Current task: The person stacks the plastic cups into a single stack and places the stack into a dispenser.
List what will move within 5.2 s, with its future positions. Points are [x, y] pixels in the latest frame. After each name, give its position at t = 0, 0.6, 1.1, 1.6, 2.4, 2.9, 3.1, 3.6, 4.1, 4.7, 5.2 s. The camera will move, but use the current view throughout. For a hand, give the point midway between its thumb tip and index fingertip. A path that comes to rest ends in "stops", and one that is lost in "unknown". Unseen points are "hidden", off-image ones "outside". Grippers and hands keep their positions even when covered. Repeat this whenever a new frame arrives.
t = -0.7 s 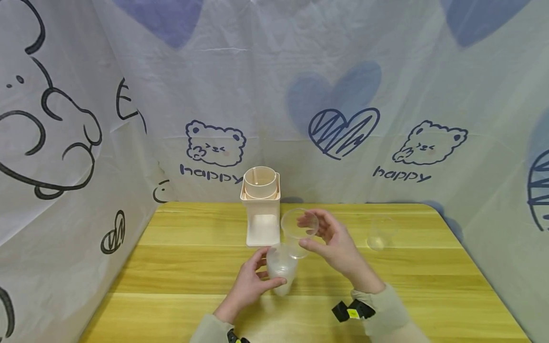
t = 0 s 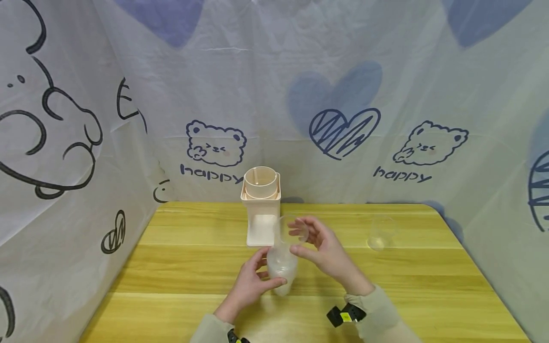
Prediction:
clear plastic cup: [290, 237] [285, 246] [283, 253] [282, 258] [282, 262] [282, 263] [283, 263] hidden hidden hidden hidden
right hand: [289, 231] [284, 236] [283, 242] [283, 248] [283, 251] [284, 251] [285, 250] [300, 244] [325, 234] [364, 218] [382, 216]

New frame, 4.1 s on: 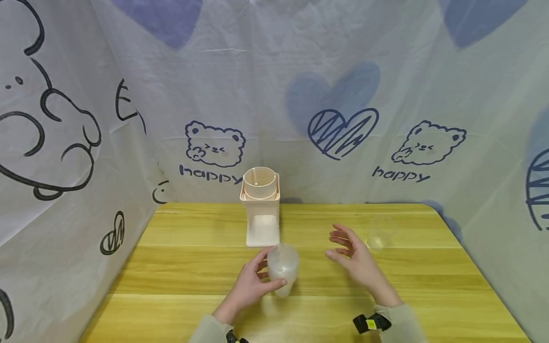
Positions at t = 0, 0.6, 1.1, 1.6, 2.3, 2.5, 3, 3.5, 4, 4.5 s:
clear plastic cup: [379, 233] [379, 233] [379, 233] [379, 233] [380, 234] [380, 233] [380, 233] [376, 233] [370, 232] [364, 230]
right hand: [324, 234] [363, 218] [381, 216] [381, 218] [378, 221] [378, 221] [379, 222] [375, 221] [369, 219] [360, 215]

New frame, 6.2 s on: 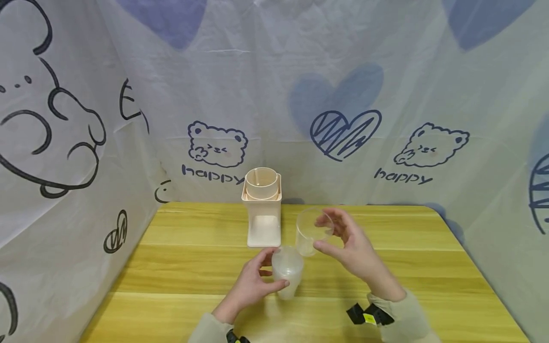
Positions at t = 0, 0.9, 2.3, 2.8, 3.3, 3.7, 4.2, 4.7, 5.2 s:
clear plastic cup: [313, 232] [296, 244] [288, 260] [288, 264] [288, 265] hidden hidden hidden hidden
right hand: [314, 224] [297, 235] [291, 249] [290, 252] [290, 253] [290, 253] [294, 259] stops

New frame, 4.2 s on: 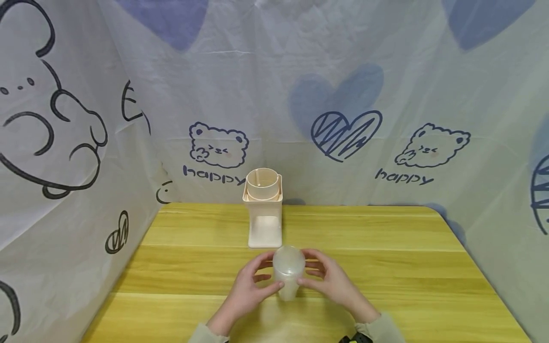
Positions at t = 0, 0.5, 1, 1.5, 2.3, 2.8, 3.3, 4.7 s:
stack of translucent plastic cups: [288, 272] [288, 272] [288, 271] [282, 260] [280, 225] [272, 204] [269, 182] [263, 148]
left hand: [279, 263] [277, 262] [278, 260] [271, 247] [268, 214] [261, 196] [256, 175] [251, 140]
right hand: [295, 260] [295, 261] [295, 259] [289, 247] [286, 214] [281, 196] [278, 175] [271, 140]

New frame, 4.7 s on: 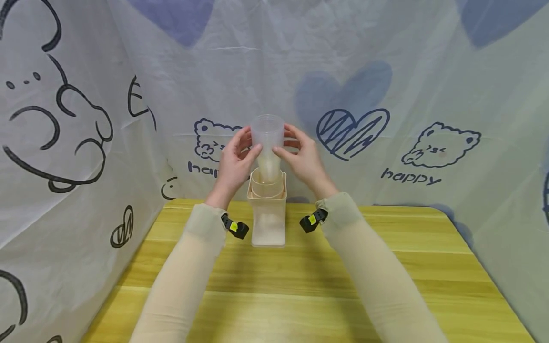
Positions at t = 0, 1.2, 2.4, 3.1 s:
stack of translucent plastic cups: [268, 146] [266, 166] [267, 175] [268, 178]
left hand: [256, 137] [257, 161] [256, 162] [257, 165]
right hand: [276, 138] [274, 159] [275, 163] [275, 167]

